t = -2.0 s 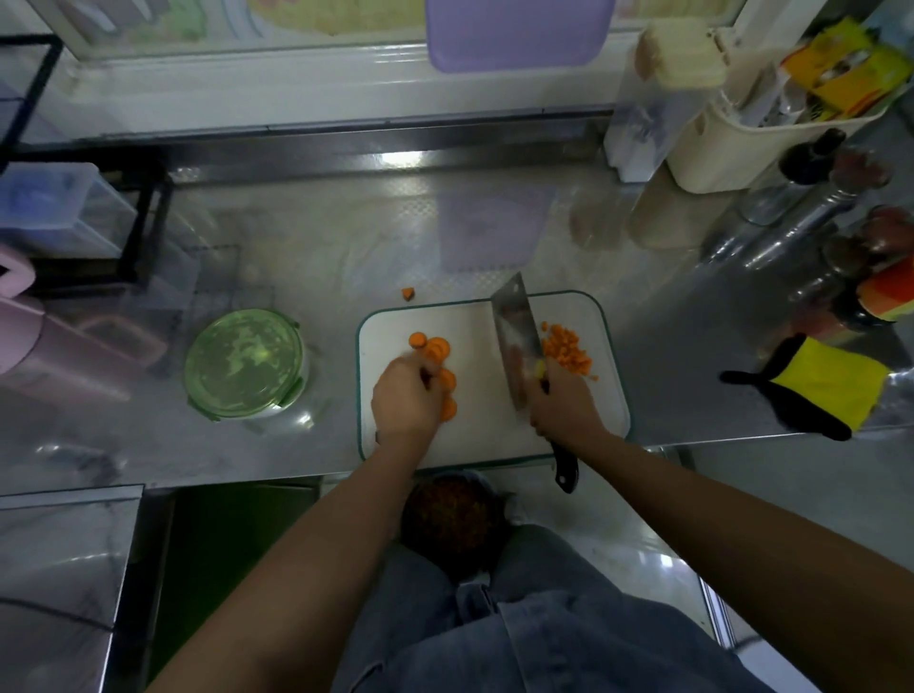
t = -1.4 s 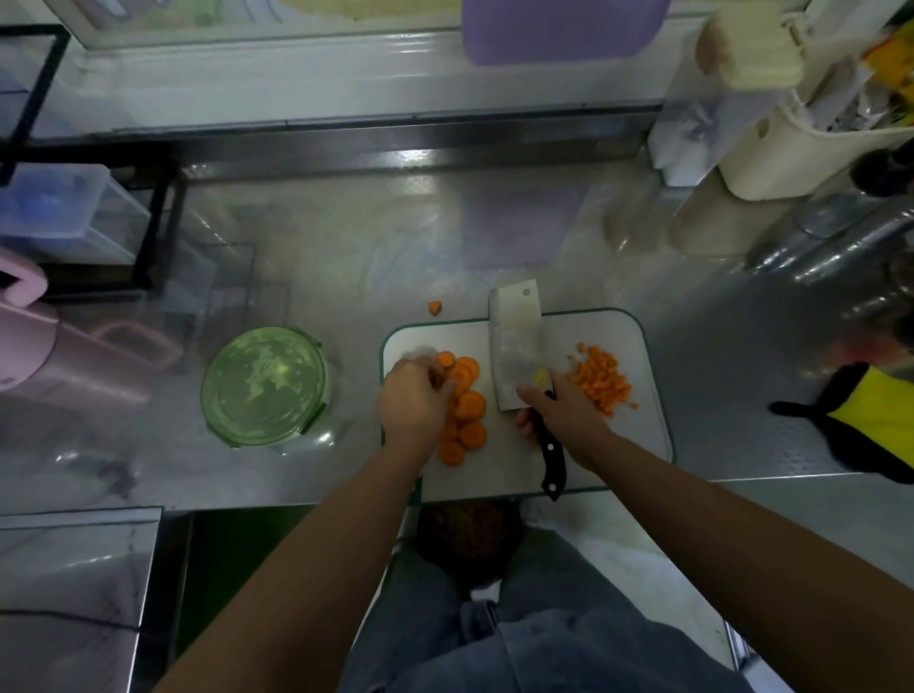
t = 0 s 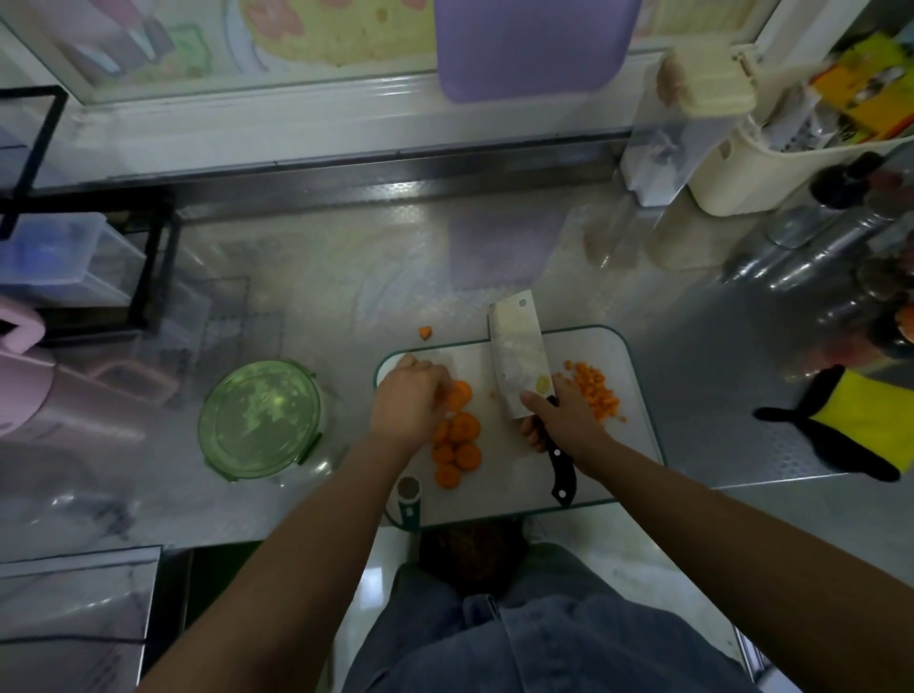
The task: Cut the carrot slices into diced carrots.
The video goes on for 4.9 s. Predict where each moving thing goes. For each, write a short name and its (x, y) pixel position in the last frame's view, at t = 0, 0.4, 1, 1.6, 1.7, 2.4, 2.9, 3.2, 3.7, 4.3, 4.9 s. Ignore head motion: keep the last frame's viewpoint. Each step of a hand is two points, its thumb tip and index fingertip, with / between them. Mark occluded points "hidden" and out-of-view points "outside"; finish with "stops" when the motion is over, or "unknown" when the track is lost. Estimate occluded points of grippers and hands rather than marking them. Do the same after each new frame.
steel cleaver with black handle: (527, 380) (515, 400) (572, 403) (584, 416) (579, 419) (574, 424) (563, 424) (558, 427) (550, 421) stops
small stack of carrot slices: (454, 394) (461, 382) (517, 433) (519, 441) (527, 441) (531, 440) stops
left hand: (444, 399)/(446, 388) (464, 383)/(453, 385) (504, 428)/(505, 425) (522, 437)/(506, 427) (528, 437)/(516, 424) (523, 435)/(510, 429) (527, 436)/(527, 443) (530, 440)/(529, 447) (524, 433)/(526, 440) stops
right hand: (524, 391)/(522, 395) (522, 415)/(520, 418) (577, 422)/(576, 428) (591, 433)/(594, 438) (587, 438)/(589, 436) (581, 439)/(586, 444) (577, 439)/(576, 421) (574, 446)/(572, 428) (563, 438)/(562, 412) (565, 446)/(567, 439) (566, 445)/(565, 423)

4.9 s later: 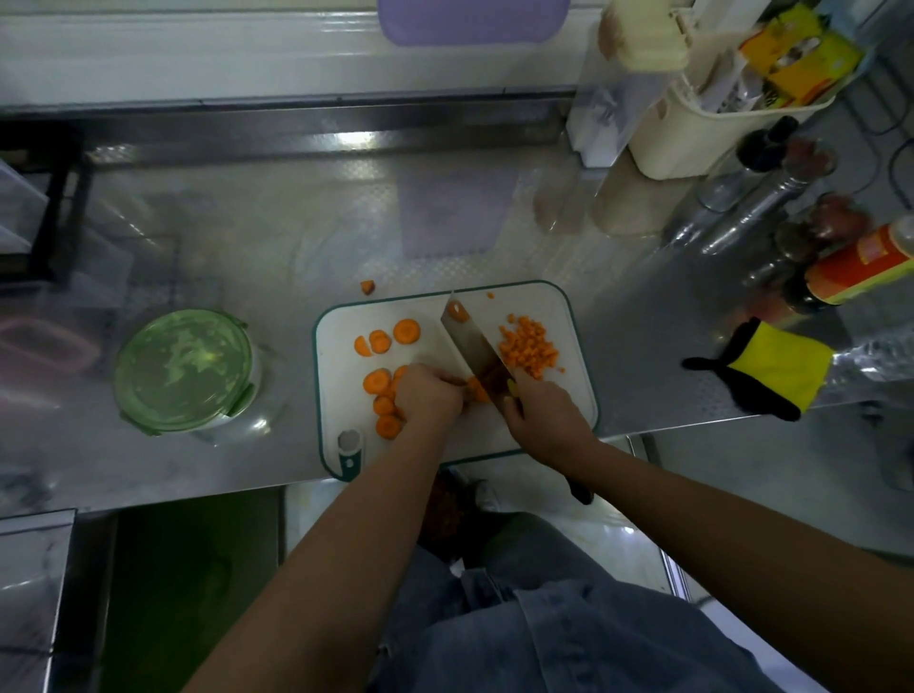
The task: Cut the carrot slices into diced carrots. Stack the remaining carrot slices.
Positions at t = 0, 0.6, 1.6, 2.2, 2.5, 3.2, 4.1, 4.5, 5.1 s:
steel cleaver with black handle: (491, 373) (480, 376) (475, 376) (491, 358) (485, 379) (452, 384) (480, 358) (472, 355) (509, 319)
left hand: (469, 386)/(468, 387) (468, 382)/(464, 388) (468, 380)/(462, 388) (457, 371)/(455, 396) (468, 335)/(465, 361) (421, 344)/(435, 360) (451, 318)/(468, 341) (440, 320)/(445, 336) (479, 317)/(487, 333)
right hand: (505, 391)/(506, 371) (495, 398)/(498, 387) (492, 399)/(496, 391) (503, 383)/(514, 380) (492, 401)/(492, 386) (456, 368)/(444, 353) (504, 343)/(496, 339) (516, 330)/(525, 336) (521, 351)/(515, 341)

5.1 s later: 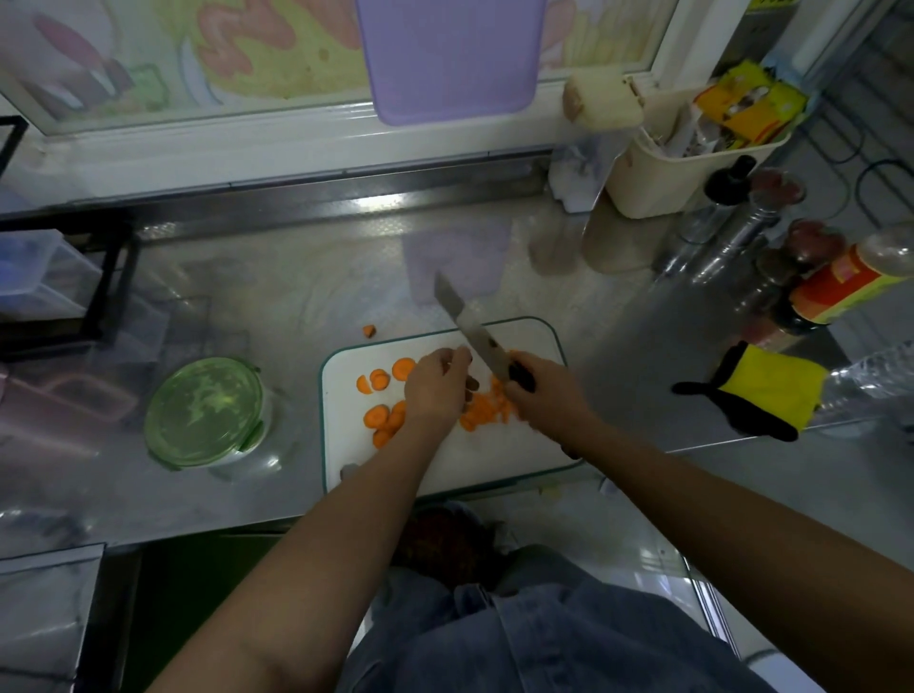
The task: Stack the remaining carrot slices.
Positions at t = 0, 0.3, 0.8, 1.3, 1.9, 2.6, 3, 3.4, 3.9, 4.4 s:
steel cleaver with black handle: (491, 351) (531, 347) (521, 358) (521, 360) (513, 368) (506, 362) (513, 366) (508, 361) stops
small stack of carrot slices: (477, 412) (482, 412) (485, 414) (485, 415) (487, 427) (483, 430) (487, 430) (479, 419) (452, 399) (450, 401)
left hand: (464, 351)/(472, 366) (461, 427)/(480, 395) (472, 421)/(484, 398) (469, 419)/(474, 404) (471, 412)/(476, 400) (457, 426)/(451, 406) (474, 418)/(477, 405) (470, 419)/(462, 407) (439, 408)/(440, 390) (468, 434)/(460, 425)
right hand: (504, 381)/(500, 372) (536, 371)/(533, 381) (536, 389)/(532, 395) (536, 392)/(531, 397) (530, 398)/(519, 396) (523, 393)/(516, 394) (528, 397)/(516, 389) (526, 393)/(515, 390) stops

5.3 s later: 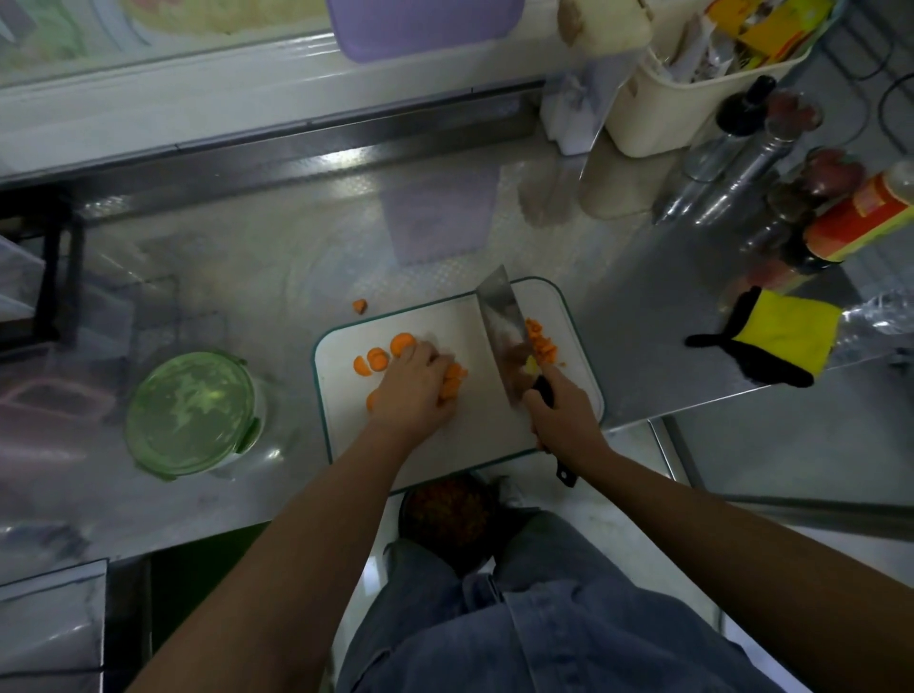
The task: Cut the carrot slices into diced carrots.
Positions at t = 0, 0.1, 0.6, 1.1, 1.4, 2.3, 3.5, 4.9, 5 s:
steel cleaver with black handle: (516, 357) (502, 359) (494, 345) (499, 362) (501, 361) (496, 355) (461, 365) stops
left hand: (450, 398)/(448, 358) (451, 393)/(448, 360) (439, 396)/(431, 366) (420, 407)/(423, 398) (429, 416)/(429, 399) (465, 396)/(449, 367) (441, 416)/(443, 416) (451, 395)/(452, 398) (452, 393)/(450, 399)
right hand: (529, 391)/(526, 388) (523, 395)/(520, 394) (511, 375)/(504, 370) (511, 382)/(507, 379) (512, 382)/(510, 381) (508, 386)/(512, 386) (474, 393)/(482, 384) stops

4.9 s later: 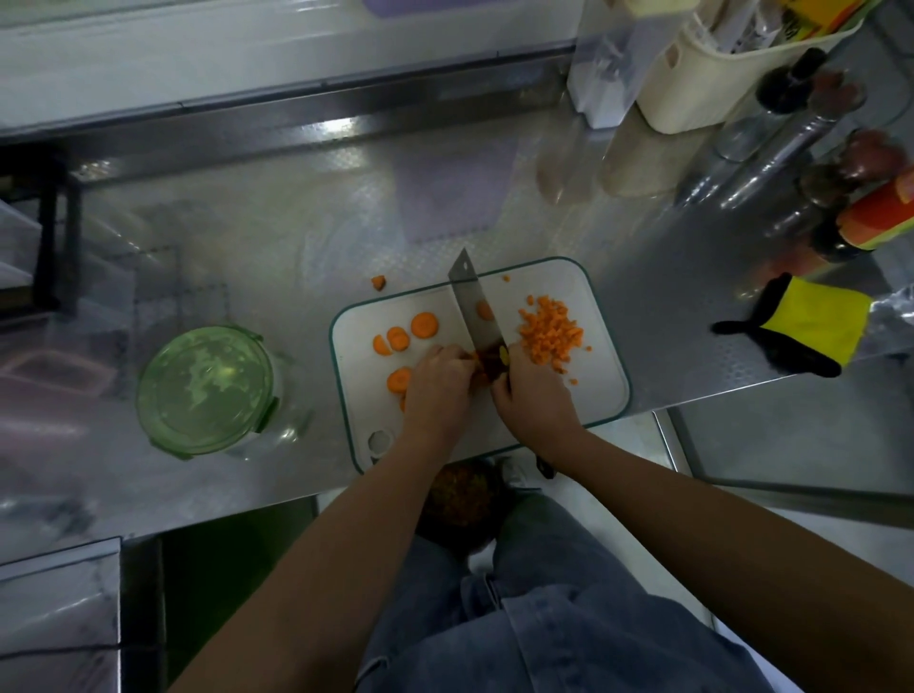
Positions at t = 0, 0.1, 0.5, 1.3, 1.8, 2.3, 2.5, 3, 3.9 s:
left hand: (474, 377)/(475, 381) (476, 375)/(473, 381) (455, 375)/(467, 377) (459, 367)/(467, 364) (460, 379)/(451, 357) (454, 371)/(458, 375) (454, 374)/(458, 376) (457, 371)/(456, 368) (451, 374)/(455, 375)
right hand: (500, 372)/(506, 363) (502, 371)/(509, 364) (498, 375)/(507, 370) (505, 370)/(511, 355) (499, 370)/(505, 368) (492, 384)/(499, 364) (485, 381)/(493, 356) (510, 370)/(517, 359) (489, 388)/(495, 374)

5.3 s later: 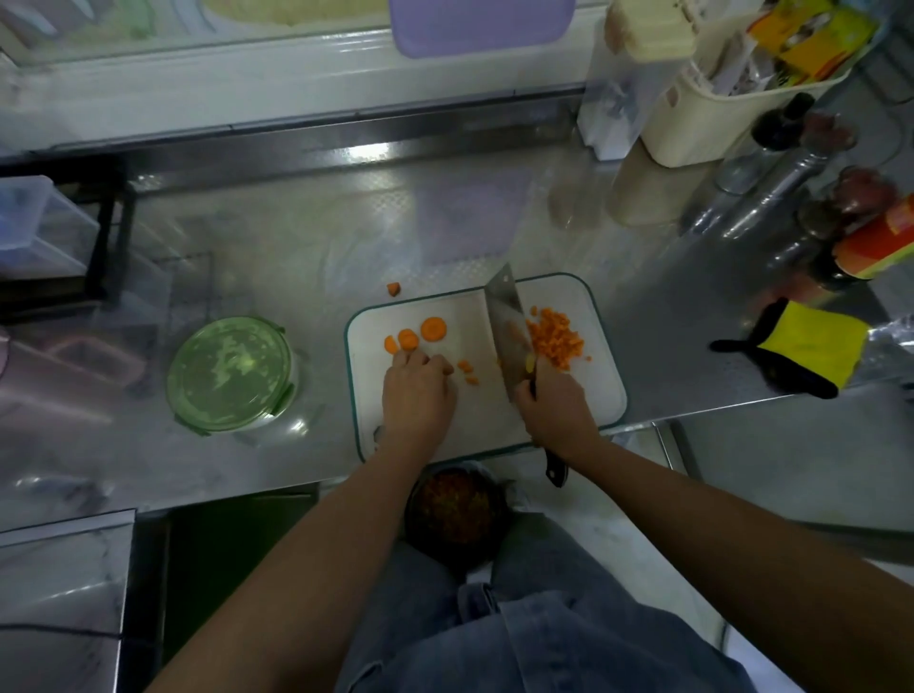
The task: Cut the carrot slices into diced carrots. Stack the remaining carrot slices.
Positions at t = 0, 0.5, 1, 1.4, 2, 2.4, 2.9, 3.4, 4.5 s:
steel cleaver with black handle: (517, 353) (491, 376) (545, 343) (565, 323) (496, 337) (487, 343) (481, 348) (533, 324) (582, 314)
left hand: (446, 377)/(444, 368) (438, 381)/(430, 366) (477, 371)/(482, 351) (521, 348)/(517, 345) (469, 322)/(479, 329) (460, 324)/(472, 335) (453, 324)/(466, 341) (504, 290)/(504, 299) (514, 326)/(520, 311)
right hand: (523, 380)/(531, 386) (501, 400)/(503, 392) (544, 361)/(543, 369) (561, 348)/(567, 355) (546, 337)/(522, 313) (533, 335)/(516, 304) (514, 338)/(510, 322) (535, 332)/(530, 301) (592, 328)/(586, 303)

